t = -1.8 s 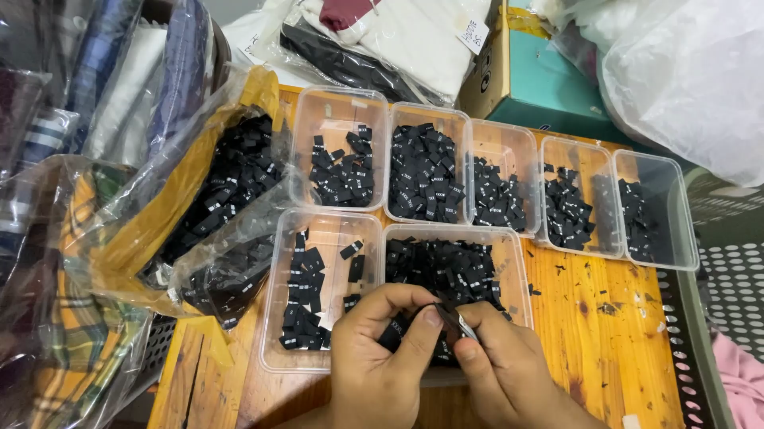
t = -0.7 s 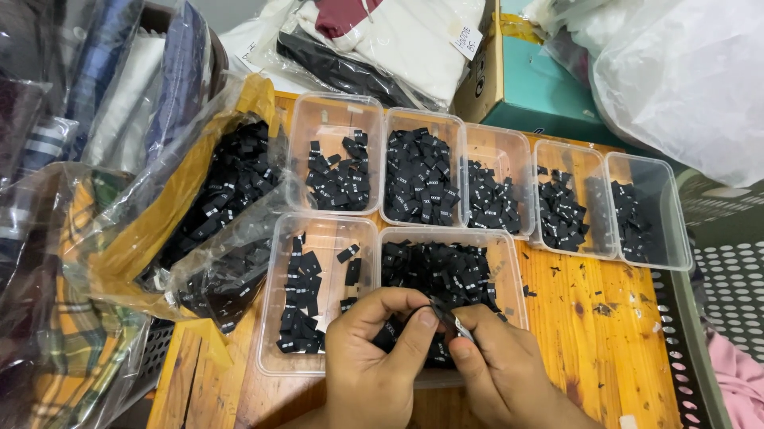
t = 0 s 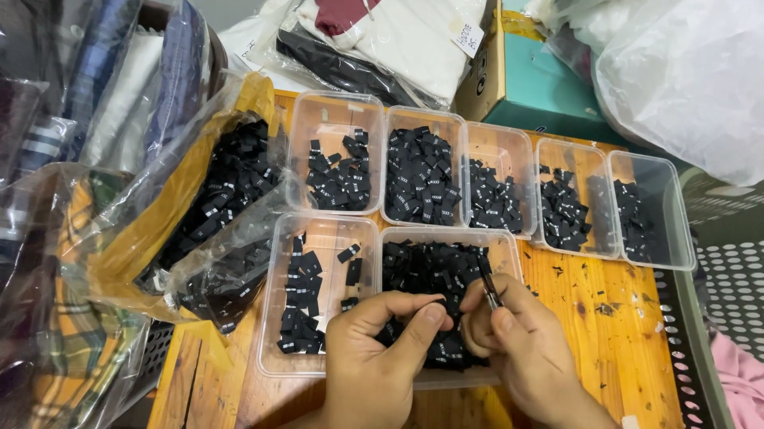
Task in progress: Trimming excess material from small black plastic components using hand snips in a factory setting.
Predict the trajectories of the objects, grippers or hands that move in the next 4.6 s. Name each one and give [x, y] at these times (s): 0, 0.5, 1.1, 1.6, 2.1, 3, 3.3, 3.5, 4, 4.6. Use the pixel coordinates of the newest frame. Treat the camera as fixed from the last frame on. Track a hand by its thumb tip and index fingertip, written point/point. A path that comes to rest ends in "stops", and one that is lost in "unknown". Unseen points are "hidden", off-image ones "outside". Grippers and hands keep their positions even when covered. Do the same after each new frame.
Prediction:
black metal thread snips: [491, 292] [461, 327] [462, 326] [475, 311] [493, 295] [512, 262] [455, 333] [442, 335] [494, 345] [510, 310]
small black size label: hidden hidden hidden hidden hidden [380, 312] [391, 312] [401, 311] [451, 301] [457, 320]
handful of black size labels: [389, 334] [385, 332] [387, 333] [387, 334] [388, 331] [377, 327] [390, 327] [397, 331] [404, 319] [399, 333]
left hand: [435, 308]/[442, 303] [426, 309]/[429, 310] [427, 309]/[431, 307] [430, 311]/[436, 306] [443, 311]/[446, 294] [346, 301]/[402, 257] [355, 297]/[413, 257] [361, 295]/[419, 254] [443, 306]/[442, 286] [447, 323]/[448, 308]
right hand: [501, 310]/[465, 310] [458, 340]/[446, 321] [460, 342]/[448, 317] [483, 333]/[458, 325] [456, 308]/[460, 314] [467, 266]/[469, 256] [420, 344]/[418, 311] [421, 344]/[409, 321] [474, 321]/[459, 306] [466, 325]/[466, 320]

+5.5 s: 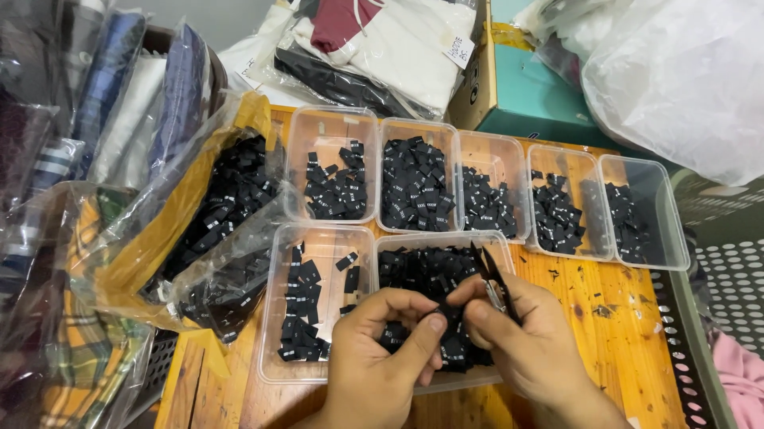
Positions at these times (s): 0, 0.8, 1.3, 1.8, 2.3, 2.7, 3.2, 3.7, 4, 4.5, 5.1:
black metal thread snips: [494, 290] [455, 320] [455, 320] [483, 310] [484, 282] [482, 282] [481, 318] [483, 290] [485, 302] [455, 314] [456, 322]
small black size label: [449, 313] [413, 307] [416, 306] [454, 335] [450, 312] [442, 335] [448, 345] [444, 310] [442, 309] [422, 302] [421, 314]
handful of black size labels: [393, 336] [369, 333] [371, 334] [404, 349] [398, 341] [400, 344] [410, 353] [391, 335] [388, 329] [375, 329] [373, 338]
left hand: [440, 318]/[436, 313] [406, 311]/[412, 308] [408, 312]/[415, 307] [462, 336]/[455, 342] [453, 327]/[447, 319] [447, 339]/[429, 351] [460, 358]/[438, 356] [444, 323]/[441, 307] [439, 314]/[435, 314] [418, 305]/[423, 298] [417, 314]/[419, 308]
right hand: [472, 305]/[456, 301] [449, 334]/[437, 316] [449, 330]/[439, 317] [461, 328]/[469, 333] [469, 303]/[475, 318] [470, 303]/[463, 307] [452, 337]/[457, 342] [455, 310]/[459, 318] [453, 310]/[448, 308] [465, 325]/[446, 322] [457, 338]/[443, 326]

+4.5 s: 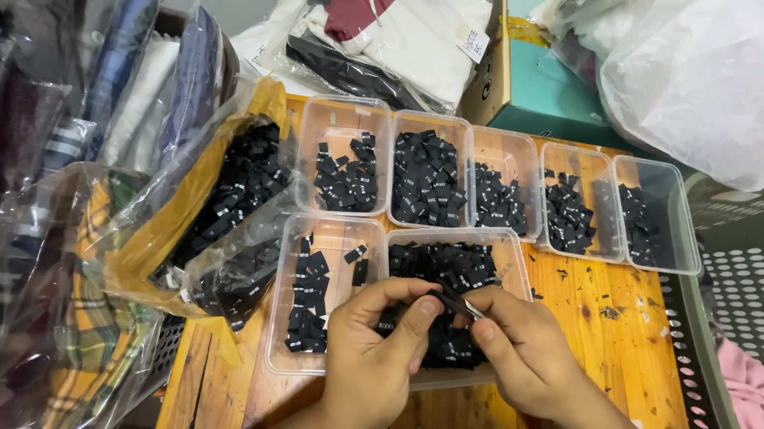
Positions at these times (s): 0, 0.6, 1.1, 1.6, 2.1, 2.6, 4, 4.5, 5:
black metal thread snips: [468, 310] [469, 318] [469, 318] [470, 319] [473, 317] [469, 319] [501, 246] [483, 198] [447, 317]
handful of black size labels: [388, 323] [386, 331] [388, 334] [389, 334] [390, 334] [389, 333] [402, 335] stops
left hand: [432, 300]/[438, 293] [432, 308]/[434, 303] [435, 310]/[436, 307] [436, 312]/[436, 315] [440, 310]/[442, 313] [436, 310]/[440, 311] [400, 304]/[426, 274] [371, 288]/[409, 256] [361, 293]/[405, 258]
right hand: [479, 322]/[458, 318] [471, 334]/[455, 322] [473, 334]/[454, 324] [471, 331]/[456, 322] [476, 333]/[457, 323] [471, 334]/[453, 322] [478, 251]/[477, 259] [474, 203]/[470, 176] [417, 332]/[416, 303]

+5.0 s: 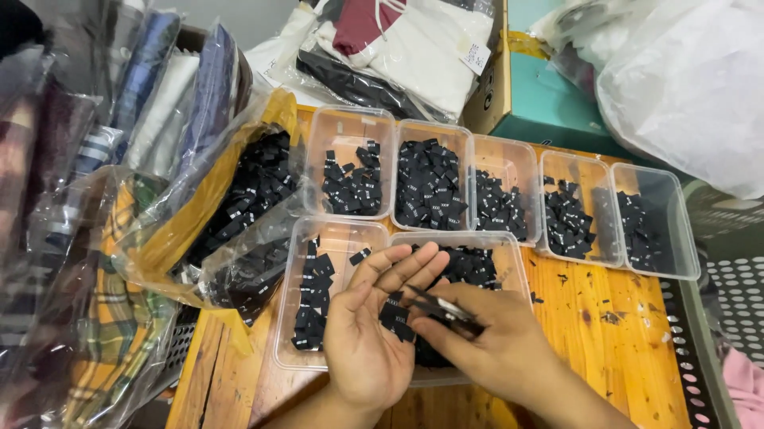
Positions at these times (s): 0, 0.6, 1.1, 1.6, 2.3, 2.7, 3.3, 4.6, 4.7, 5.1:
black metal thread snips: [448, 312] [493, 289] [481, 301] [465, 313] [470, 316] [472, 317] [474, 319] [475, 318] [475, 315] [504, 317]
small black size label: [395, 315] [446, 286] [440, 290] [436, 290] [440, 297] [442, 299] [445, 301] [452, 304] [453, 304] [473, 318]
handful of black size labels: [401, 328] [401, 312] [395, 316] [394, 319] [398, 323] [398, 325] [399, 326] [404, 327] [404, 327] [422, 340]
left hand: [366, 287]/[408, 255] [444, 297]/[445, 277] [438, 297]/[440, 289] [429, 296]/[433, 291] [438, 300]/[439, 296] [438, 299]/[438, 298] [441, 302]/[444, 300] [448, 306]/[451, 309] [449, 305]/[452, 303] [476, 325]/[477, 304]
right hand: [419, 326]/[418, 299] [451, 293]/[454, 296] [495, 315]/[470, 304] [473, 325]/[456, 322] [473, 327]/[459, 325] [473, 327]/[461, 323] [474, 330]/[465, 325] [477, 326]/[468, 329] [481, 322]/[467, 327] [477, 320]/[481, 326]

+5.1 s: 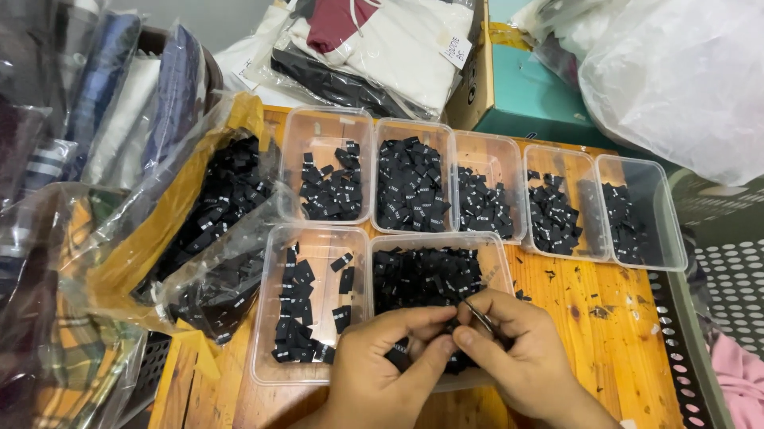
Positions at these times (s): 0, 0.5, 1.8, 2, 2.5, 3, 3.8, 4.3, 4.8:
black metal thread snips: [486, 324] [493, 310] [492, 318] [486, 305] [458, 323] [459, 332] stops
small black size label: [452, 328] [454, 327] [449, 338] [450, 326] [428, 313] [428, 320] [431, 321] stops
handful of black size labels: [399, 355] [394, 344] [403, 348] [397, 340] [381, 336] [378, 341] stops
left hand: [455, 337]/[455, 314] [448, 332]/[448, 330] [461, 350]/[446, 336] [449, 334]/[443, 323] [423, 315]/[426, 315] [428, 320]/[431, 320] [433, 325]/[436, 322] stops
right hand: [458, 329]/[462, 334] [464, 321]/[472, 337] [459, 333]/[461, 335] [460, 324]/[464, 334] [472, 335]/[444, 333] [459, 347]/[443, 325] [459, 350]/[445, 327] stops

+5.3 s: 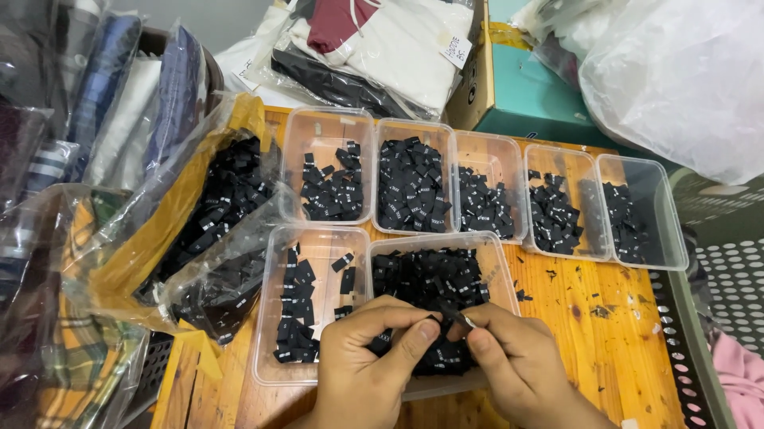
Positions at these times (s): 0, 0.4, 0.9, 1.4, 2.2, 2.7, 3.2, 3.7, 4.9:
black metal thread snips: [464, 322] [492, 325] [489, 317] [480, 307] [495, 266] [412, 349] [458, 374] [499, 318] [509, 304]
small black size label: [437, 319] [458, 337] [451, 332] [446, 325] hidden hidden hidden hidden hidden
small black size label: hidden hidden hidden hidden [375, 347] [379, 351] [439, 318] [449, 325] [461, 318]
handful of black size labels: [381, 343] [393, 351] [389, 350] [383, 343] [371, 316] [372, 317] [397, 339] [404, 341] hidden
left hand: [433, 322]/[440, 320] [457, 342]/[451, 336] [452, 340]/[445, 334] [448, 333]/[437, 327] [334, 284]/[387, 267] [328, 287]/[385, 269] [444, 325]/[452, 320] [445, 329]/[449, 337] [454, 304]/[469, 315]
right hand: [475, 331]/[452, 335] [467, 335]/[467, 345] [460, 324]/[459, 332] [458, 322]/[454, 323] [457, 268]/[457, 245] [391, 359]/[385, 341] [478, 344]/[450, 313] [515, 323]/[481, 318] [474, 319]/[479, 328]

